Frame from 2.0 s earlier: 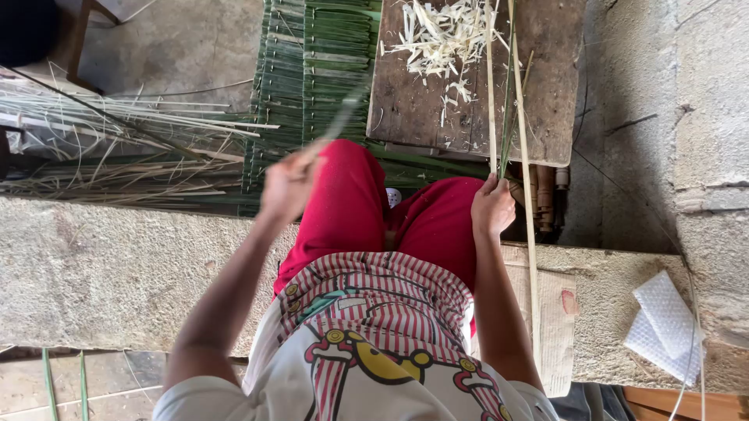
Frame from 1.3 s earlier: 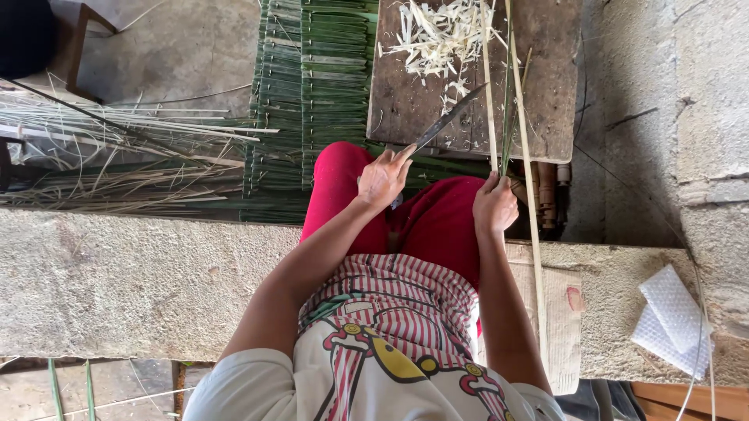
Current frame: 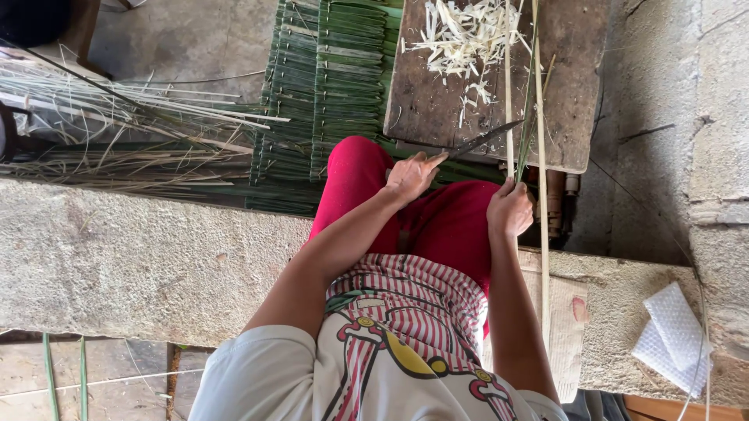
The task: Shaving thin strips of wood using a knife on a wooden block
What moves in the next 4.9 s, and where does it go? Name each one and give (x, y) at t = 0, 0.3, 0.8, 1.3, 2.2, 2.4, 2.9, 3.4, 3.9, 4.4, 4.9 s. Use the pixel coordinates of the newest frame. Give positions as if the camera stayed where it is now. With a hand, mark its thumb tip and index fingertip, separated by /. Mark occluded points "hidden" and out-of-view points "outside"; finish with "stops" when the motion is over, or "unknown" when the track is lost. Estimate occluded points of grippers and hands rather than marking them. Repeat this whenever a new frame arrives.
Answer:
long dark-bladed knife: (456, 151) (457, 150) (469, 152) stops

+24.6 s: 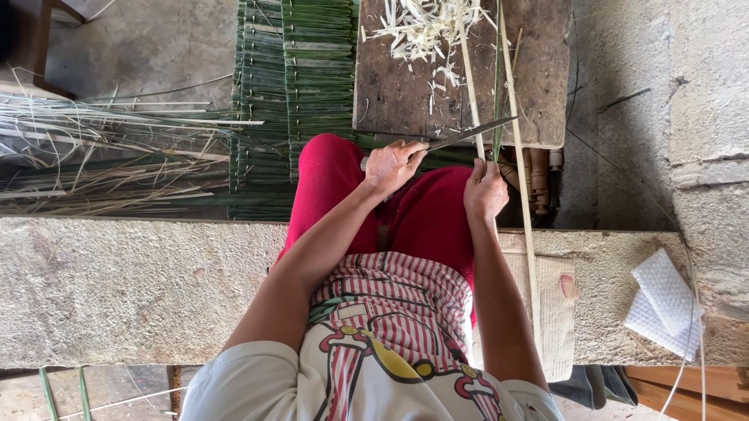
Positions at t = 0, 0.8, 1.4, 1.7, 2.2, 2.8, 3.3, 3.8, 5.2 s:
long dark-bladed knife: (442, 143) (454, 132) (446, 95) (449, 130) (412, 104) (457, 102) (407, 119) (422, 136) (431, 146)
left hand: (424, 152)/(425, 151) (437, 140)/(439, 138) (432, 105)/(432, 108) (435, 138)/(436, 139) (402, 129)/(402, 113) (437, 116)/(443, 108) (388, 137)/(393, 126) (405, 150)/(409, 144) (409, 159)/(413, 150)

